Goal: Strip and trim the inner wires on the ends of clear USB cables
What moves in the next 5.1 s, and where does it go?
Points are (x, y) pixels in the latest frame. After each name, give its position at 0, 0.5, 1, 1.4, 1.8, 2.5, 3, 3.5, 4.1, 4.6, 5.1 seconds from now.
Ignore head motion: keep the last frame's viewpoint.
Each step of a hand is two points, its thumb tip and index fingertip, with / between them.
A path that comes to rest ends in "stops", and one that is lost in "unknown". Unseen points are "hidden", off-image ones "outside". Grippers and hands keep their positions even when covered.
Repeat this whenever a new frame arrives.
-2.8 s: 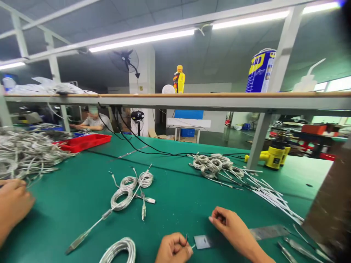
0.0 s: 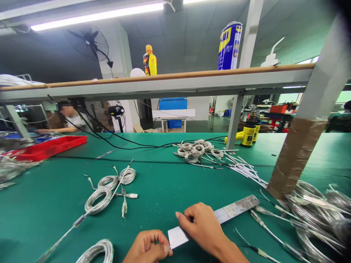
steel ruler: (217, 218) (224, 212) (206, 219) (206, 219) (206, 219) (217, 211) (217, 210) (222, 208) (217, 209) (217, 210) (217, 213)
coiled clear USB cable: (96, 254) (96, 254) (96, 254) (94, 257) (93, 259) outside stops
left hand: (174, 242)/(168, 252) (167, 229)/(166, 233) (164, 222)/(162, 238) (167, 231)/(164, 245) (169, 228)/(170, 238) (173, 238)/(172, 254) (175, 242)/(174, 258) (174, 239)/(170, 243) (179, 247)/(176, 260) (175, 248)/(176, 261) (175, 250)/(176, 262)
right hand: (179, 212)/(195, 228) (185, 202)/(200, 218) (173, 227)/(166, 232) (167, 228)/(164, 231) (171, 225)/(169, 228) (181, 205)/(181, 209) (180, 207)/(181, 214) (186, 200)/(187, 208) (181, 209)/(183, 215) (179, 209)/(197, 224) (179, 211)/(197, 222)

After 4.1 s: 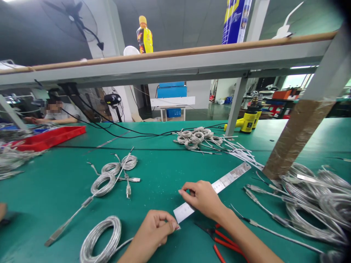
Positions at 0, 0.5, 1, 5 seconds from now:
coiled clear USB cable: (101, 240) (101, 239) (101, 239) (100, 182)
left hand: (180, 220)/(178, 230) (177, 221)/(178, 231) (177, 222)/(178, 232) (205, 232)/(203, 235)
right hand: (181, 189)/(183, 195) (179, 190)/(196, 201) (180, 191)/(196, 200) (200, 190)/(195, 188)

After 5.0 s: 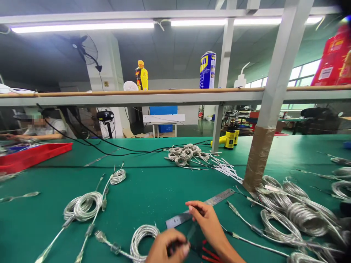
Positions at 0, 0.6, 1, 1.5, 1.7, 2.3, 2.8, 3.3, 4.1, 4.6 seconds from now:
red-handled snips: (208, 252) (208, 252) (208, 252) (208, 252) (208, 252) (208, 252) (208, 252) (205, 248) (207, 234) (207, 241)
coiled clear USB cable: (145, 243) (147, 238) stops
left hand: (192, 247)/(191, 252) (186, 214)/(189, 221) (188, 214)/(189, 226) (179, 205)/(181, 210) (178, 204)/(180, 208) (176, 202)/(178, 201) (178, 204)/(180, 208) (178, 204)/(183, 210) (189, 218)/(191, 227) (190, 220)/(192, 227)
right hand: (188, 205)/(183, 204) (185, 206)/(183, 218) (184, 207)/(181, 207) (175, 216)/(172, 220) (174, 220)/(172, 221) (171, 230)/(171, 233) (173, 229)/(175, 233) (194, 240)/(195, 240) (198, 248)/(208, 242) (195, 256)/(213, 254)

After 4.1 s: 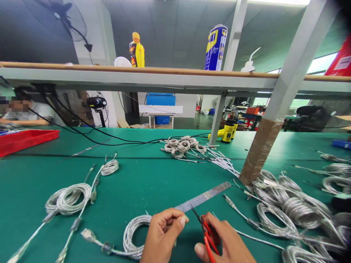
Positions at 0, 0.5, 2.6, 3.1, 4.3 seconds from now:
steel ruler: (201, 199) (201, 199) (237, 147) (280, 221) (259, 221)
red-handled snips: (207, 234) (207, 242) outside stops
left hand: (188, 216)/(189, 224) (188, 218)/(189, 225) (202, 239)/(198, 248) (208, 245)/(203, 259) (206, 248)/(202, 260)
right hand: (195, 246)/(206, 238) (192, 254)/(210, 250) (247, 115)/(231, 128) (225, 204)/(242, 231) (213, 212)/(226, 233)

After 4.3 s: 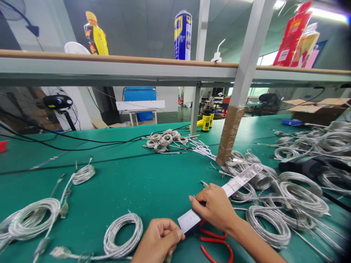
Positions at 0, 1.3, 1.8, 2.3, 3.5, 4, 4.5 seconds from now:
steel ruler: (224, 194) (235, 200) (225, 198) (181, 182) stops
coiled clear USB cable: (123, 235) (107, 184) (27, 221) stops
coiled clear USB cable: (268, 226) (268, 226) (268, 226) (268, 226) (252, 170) hidden (122, 237)
left hand: (185, 229)/(182, 239) (44, 138)/(46, 139) unknown
right hand: (191, 195)/(203, 211) (198, 189)/(209, 208) (185, 187)/(191, 202) (155, 179)/(158, 178) (242, 129)/(233, 129) (181, 107)/(178, 106) (167, 191)/(162, 196)

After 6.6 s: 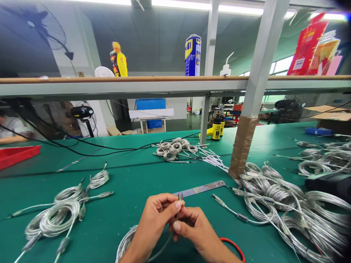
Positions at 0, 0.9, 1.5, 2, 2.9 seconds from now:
coiled clear USB cable: (132, 247) (134, 249) (135, 248) (148, 248) (151, 252)
left hand: (184, 201)/(184, 207) (187, 205)/(187, 210) (191, 210)/(195, 215) (184, 206)/(188, 227) (187, 212)/(188, 221)
right hand: (175, 224)/(169, 229) (171, 248)/(172, 246) (174, 253)/(167, 241) (175, 241)/(183, 239) (175, 258)/(181, 253)

